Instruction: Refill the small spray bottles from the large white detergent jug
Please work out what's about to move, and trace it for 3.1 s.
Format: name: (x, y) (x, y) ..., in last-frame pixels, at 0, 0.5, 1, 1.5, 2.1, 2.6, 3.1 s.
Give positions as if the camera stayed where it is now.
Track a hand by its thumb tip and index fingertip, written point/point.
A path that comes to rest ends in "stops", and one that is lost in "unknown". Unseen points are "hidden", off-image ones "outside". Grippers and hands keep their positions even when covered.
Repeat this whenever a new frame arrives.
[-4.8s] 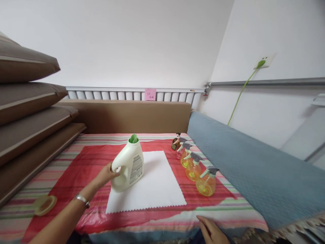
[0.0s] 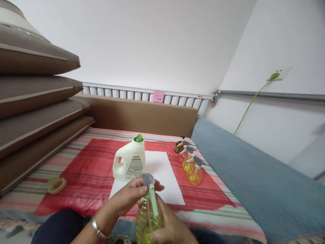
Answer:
ribbed yellow spray bottle: (149, 220) (149, 207) (150, 203) (151, 199) (149, 193) (150, 191) (150, 208)
grey and green trigger spray head: (149, 182) (151, 171) (148, 171) (146, 169) (140, 169) (146, 168) (149, 169)
left hand: (149, 187)/(157, 183) (151, 183)/(154, 176) (152, 182)/(151, 176) (154, 183)/(151, 173) (152, 175)/(149, 167) (150, 177)/(150, 170) (146, 180)/(149, 171)
right hand: (155, 242)/(145, 193) (146, 219)/(147, 184) (147, 213)/(151, 178) (148, 209)/(153, 177) (144, 205)/(151, 175) (141, 204)/(151, 175) (150, 221)/(148, 182)

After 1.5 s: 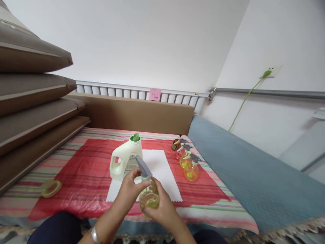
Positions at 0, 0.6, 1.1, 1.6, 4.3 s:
ribbed yellow spray bottle: (149, 199) (147, 192) (148, 190) (147, 208) (194, 163)
left hand: (151, 183)/(149, 172) (149, 175)/(146, 167) (148, 177)/(147, 169) (143, 179)/(147, 170) unknown
right hand: (146, 208)/(150, 176) (142, 204)/(149, 175) (139, 204)/(149, 174) (148, 221)/(145, 182) (196, 173)/(193, 154)

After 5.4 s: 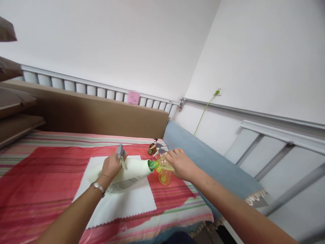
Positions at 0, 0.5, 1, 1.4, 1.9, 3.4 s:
large white detergent jug: (127, 174) (128, 175) (124, 175) (99, 175) (100, 173) (100, 173)
ribbed yellow spray bottle: (166, 163) (166, 160) (164, 155) (147, 175) (128, 200) (105, 215)
grey and green trigger spray head: (120, 152) (124, 153) (117, 154) (72, 165) (48, 177) (82, 198)
left hand: (125, 154)/(123, 156) (127, 155)/(125, 155) (120, 156)/(118, 158) (84, 159)/(85, 166) (61, 167)/(67, 166) (91, 200)/(100, 188)
right hand: (173, 166)/(164, 157) (170, 166)/(159, 159) (164, 164)/(153, 157) (139, 181)/(146, 162) (120, 216)/(126, 184) (93, 238)/(104, 193)

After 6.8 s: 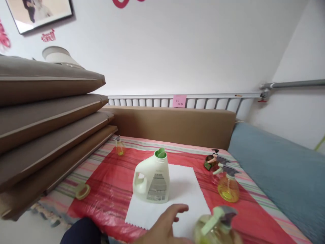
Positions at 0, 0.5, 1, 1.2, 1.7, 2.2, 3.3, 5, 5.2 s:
large white detergent jug: (153, 178) (153, 178) (153, 178) (153, 178) (153, 178) (153, 178) (153, 178) (155, 180) (161, 180)
smooth yellow spray bottle: hidden outside outside outside outside outside outside (197, 239) (214, 212)
grey and green trigger spray head: hidden (158, 216) (164, 215) (153, 211) (155, 202) (153, 201) (141, 196) (132, 163) (143, 159)
left hand: outside/(188, 210) (171, 239)/(171, 227) (166, 232)/(171, 221) (158, 220)/(162, 207) (162, 217)/(162, 206) (162, 227)/(164, 203) (154, 205)/(153, 194) (137, 162)/(143, 162) (147, 161)/(150, 162)

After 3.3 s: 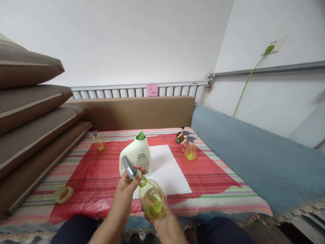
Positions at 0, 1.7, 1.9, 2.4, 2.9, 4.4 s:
large white detergent jug: (137, 155) (139, 159) (144, 158) (154, 156) (156, 156) (151, 157)
smooth yellow spray bottle: (152, 199) (173, 186) (182, 165) (194, 144) (193, 139) (170, 132)
grey and green trigger spray head: (129, 168) (116, 151) (125, 146) (139, 140) (140, 139) (136, 142)
left hand: (141, 173)/(139, 167) (121, 149)/(126, 149) (130, 147)/(133, 147) (143, 141)/(144, 143) (145, 141)/(146, 144) (141, 144)/(143, 145)
right hand: (163, 194)/(153, 188) (182, 179)/(172, 178) (191, 161)/(181, 160) (203, 137)/(196, 138) (195, 133)/(195, 132) (173, 139)/(162, 125)

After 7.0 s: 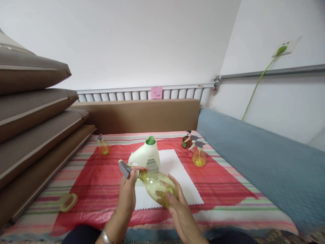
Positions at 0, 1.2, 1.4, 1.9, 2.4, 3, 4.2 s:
smooth yellow spray bottle: (159, 188) (152, 203) (151, 215) (143, 209) (138, 210) (137, 211) (149, 197)
grey and green trigger spray head: (126, 169) (129, 170) (132, 170) (120, 171) (112, 175) (110, 177) (125, 172)
left hand: (134, 167)/(142, 169) (139, 171)/(145, 178) (142, 174)/(148, 184) (130, 170)/(136, 180) (126, 172)/(134, 180) (122, 173)/(129, 178) (130, 174)/(134, 174)
right hand: (167, 189)/(170, 176) (164, 189)/(150, 190) (160, 191)/(138, 215) (159, 196)/(138, 209) (153, 194)/(131, 210) (151, 196)/(130, 218) (148, 208)/(158, 187)

